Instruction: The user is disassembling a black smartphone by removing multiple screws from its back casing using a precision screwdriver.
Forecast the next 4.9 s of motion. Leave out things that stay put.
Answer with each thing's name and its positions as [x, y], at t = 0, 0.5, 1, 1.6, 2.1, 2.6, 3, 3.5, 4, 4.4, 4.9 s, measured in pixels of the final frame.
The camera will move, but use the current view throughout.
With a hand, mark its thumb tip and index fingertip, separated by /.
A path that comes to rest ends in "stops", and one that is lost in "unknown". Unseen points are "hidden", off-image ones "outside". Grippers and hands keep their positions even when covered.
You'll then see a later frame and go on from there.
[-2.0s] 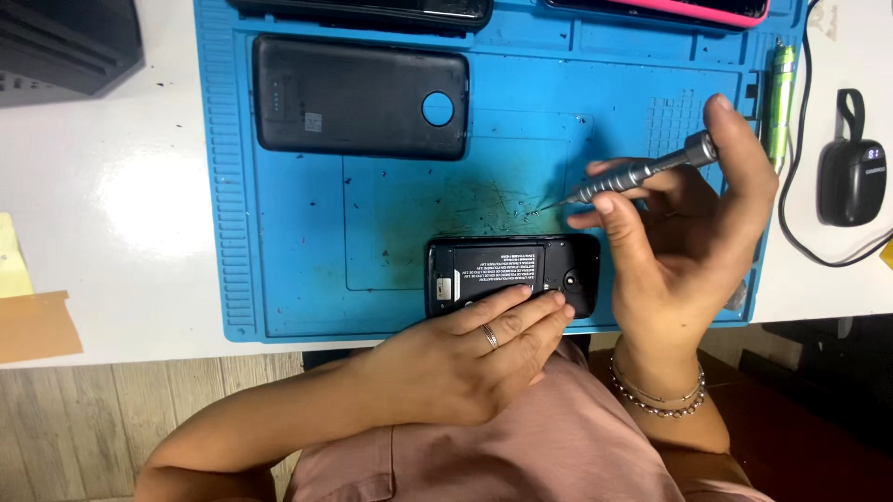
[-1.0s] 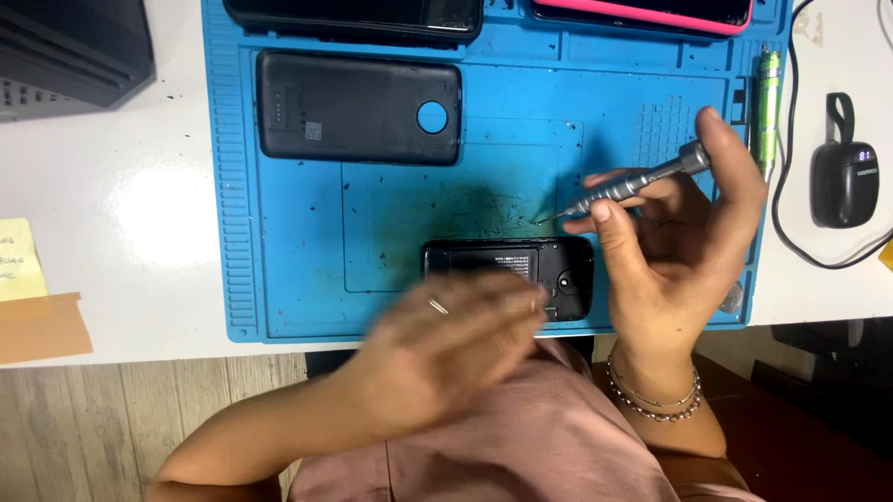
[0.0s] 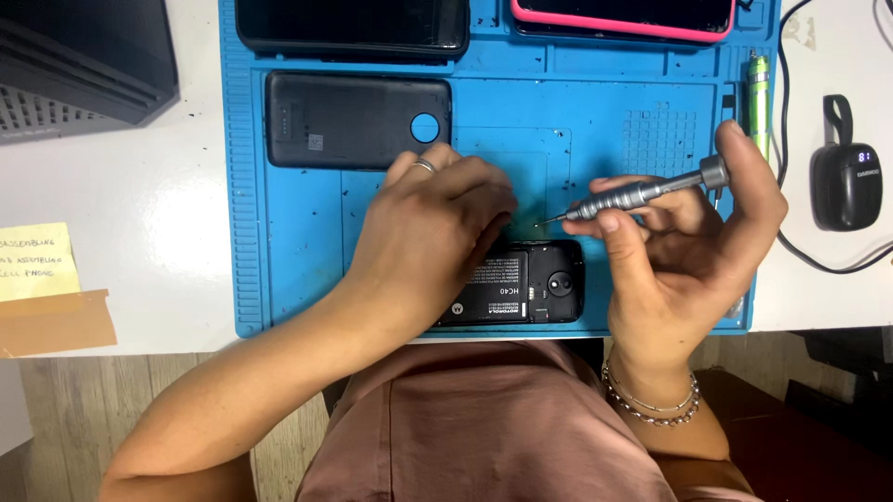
silver precision screwdriver: [638, 195] [701, 240] [682, 276] [671, 293] [664, 290] [660, 291] [661, 294] [667, 302] [669, 304] [671, 300] [674, 307]
left hand: [510, 206]/[504, 209] [532, 271]/[533, 249] [569, 338]/[572, 265] [564, 330]/[566, 268] [559, 331]/[565, 267] [559, 331]/[565, 267] [558, 333]/[564, 267] [558, 333]/[564, 267] [560, 341]/[579, 337] [559, 341]/[575, 335] [555, 337]/[569, 333]
right hand: [608, 206]/[734, 145] [665, 250]/[796, 202] [654, 282]/[771, 239] [643, 304]/[733, 247] [644, 301]/[726, 241] [640, 304]/[715, 240] [638, 304]/[718, 246] [643, 314]/[732, 258] [640, 317]/[732, 267] [641, 313]/[735, 263] [646, 315]/[745, 272]

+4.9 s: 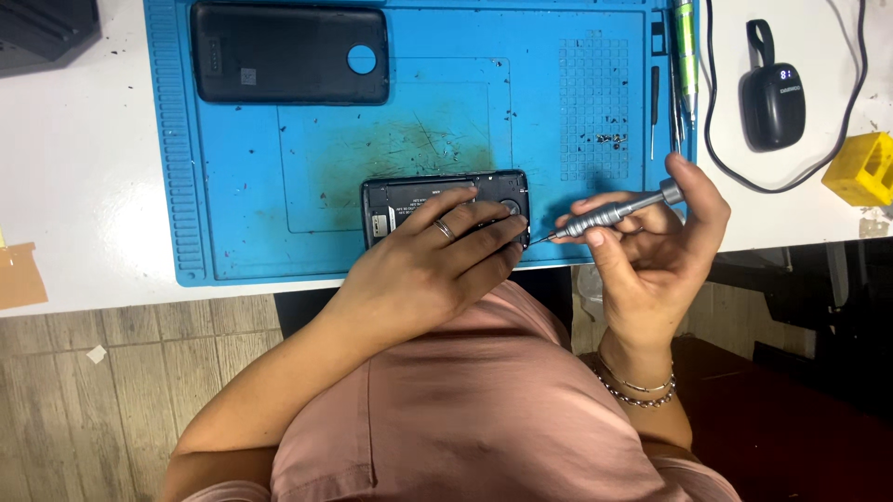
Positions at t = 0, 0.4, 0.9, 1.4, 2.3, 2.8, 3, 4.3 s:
silver precision screwdriver: [613, 213] [609, 214] [602, 245] [576, 260] [586, 246] [580, 254] [588, 247] [573, 253]
right hand: [588, 227]/[672, 167] [584, 231]/[663, 171] [574, 259]/[657, 213] [566, 276]/[624, 251] [544, 256]/[638, 222] [565, 264]/[629, 233] [545, 258]/[644, 232] [548, 264]/[621, 238]

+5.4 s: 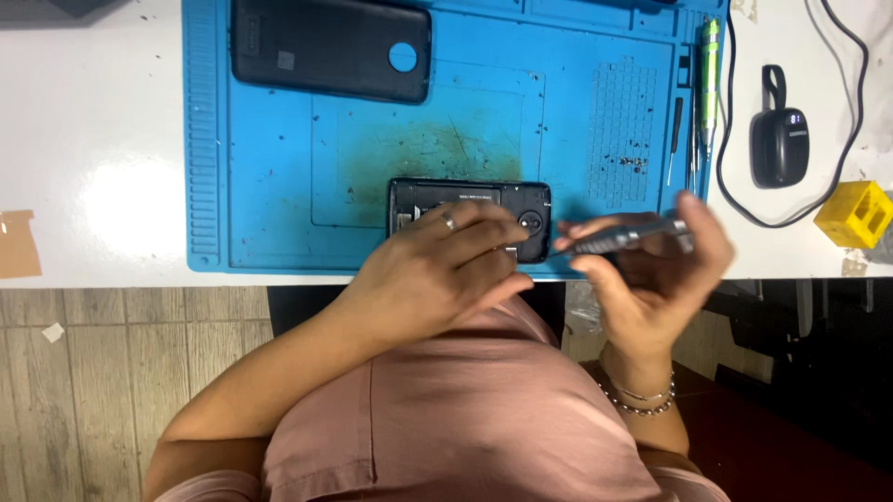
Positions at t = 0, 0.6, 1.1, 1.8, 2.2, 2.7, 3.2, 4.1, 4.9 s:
silver precision screwdriver: [621, 237] [553, 121] [591, 109] outside outside outside [601, 131] [518, 99] [617, 145]
left hand: [531, 286]/[501, 263] [529, 289]/[481, 281] [530, 285]/[491, 275] [532, 287]/[488, 284] [531, 285]/[488, 280] [534, 290]/[492, 276] [537, 317]/[494, 296] [531, 313]/[492, 297] [513, 205]/[529, 183]
right hand: [574, 253]/[678, 201] [520, 147]/[612, 58] [559, 126]/[655, 43] outside outside outside [553, 156]/[655, 52] [485, 119]/[546, 32] [591, 161]/[689, 77]

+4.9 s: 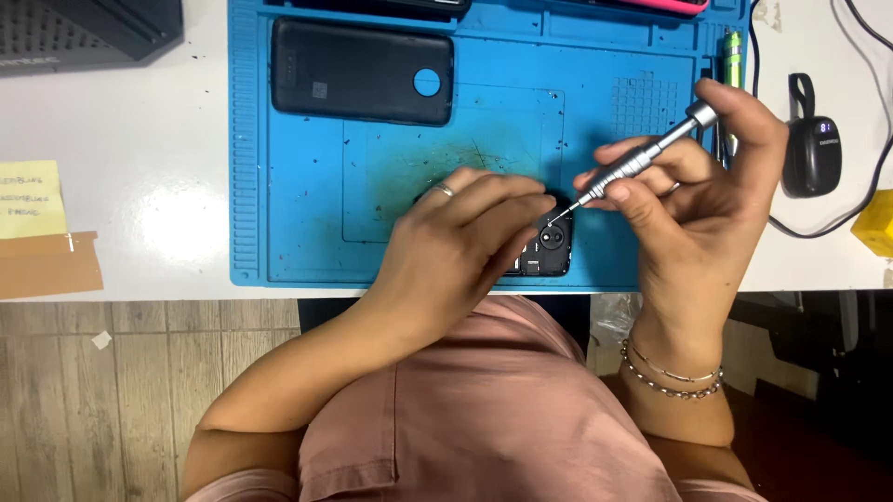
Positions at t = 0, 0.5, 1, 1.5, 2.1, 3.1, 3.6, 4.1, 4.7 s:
silver precision screwdriver: [635, 162] [628, 118] [648, 124] [699, 159] [699, 165] [700, 165] [703, 165] [667, 200] [667, 204]
left hand: [533, 221]/[549, 200] [532, 180]/[535, 182] [490, 159]/[492, 160] [483, 142]/[506, 147] [515, 114]/[524, 124] [581, 229]/[566, 247] [569, 236]/[571, 246] [556, 271]/[564, 253] [550, 271]/[559, 250]
right hand: [610, 178]/[706, 95] [596, 135]/[706, 43] [615, 135]/[731, 62] [666, 161]/[787, 119] [664, 164]/[789, 123] [669, 165]/[792, 122] [669, 167]/[794, 124] [630, 210]/[728, 154] [633, 214]/[735, 160]

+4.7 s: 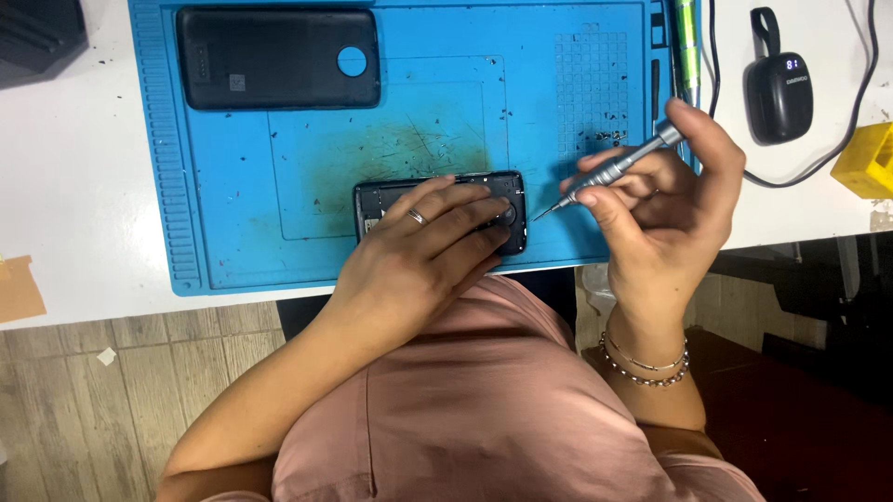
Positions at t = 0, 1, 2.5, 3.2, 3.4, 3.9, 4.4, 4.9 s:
silver precision screwdriver: [611, 170] [582, 194] [580, 204] [581, 213] [567, 216] [575, 207] [561, 96] [450, 72]
left hand: [497, 253]/[505, 230] [497, 253]/[504, 231] [495, 252]/[499, 233] [498, 257]/[498, 234] [497, 259]/[498, 233] [492, 261]/[497, 235] [488, 261]/[501, 234] [478, 255]/[499, 232]
right hand: [578, 184]/[675, 114] [551, 215]/[630, 154] [543, 222]/[633, 175] [532, 227]/[638, 189] [549, 234]/[611, 198] [534, 225]/[630, 178] [523, 130]/outside [432, 109]/[472, 3]

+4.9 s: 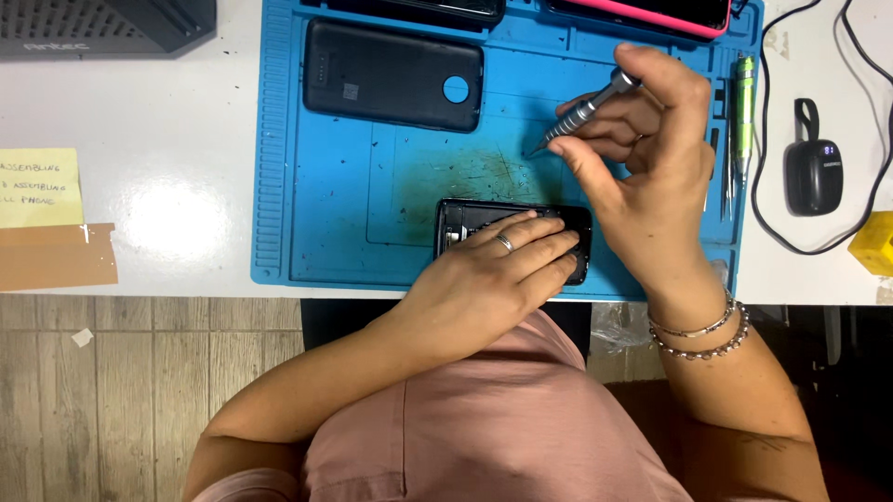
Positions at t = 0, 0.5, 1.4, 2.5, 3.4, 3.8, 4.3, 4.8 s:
silver precision screwdriver: [580, 113] [643, 119] [661, 166] [665, 170] [672, 171] [673, 170] [675, 174] [662, 189]
left hand: [552, 278]/[574, 259] [558, 285]/[575, 259] [593, 340]/[537, 318] stops
right hand: [547, 141]/[625, 62] [600, 142]/[717, 60] [640, 172]/[711, 119] [644, 178]/[726, 123] [645, 182]/[738, 124] [644, 181]/[740, 123] [640, 188]/[745, 127] [614, 209]/[720, 160]

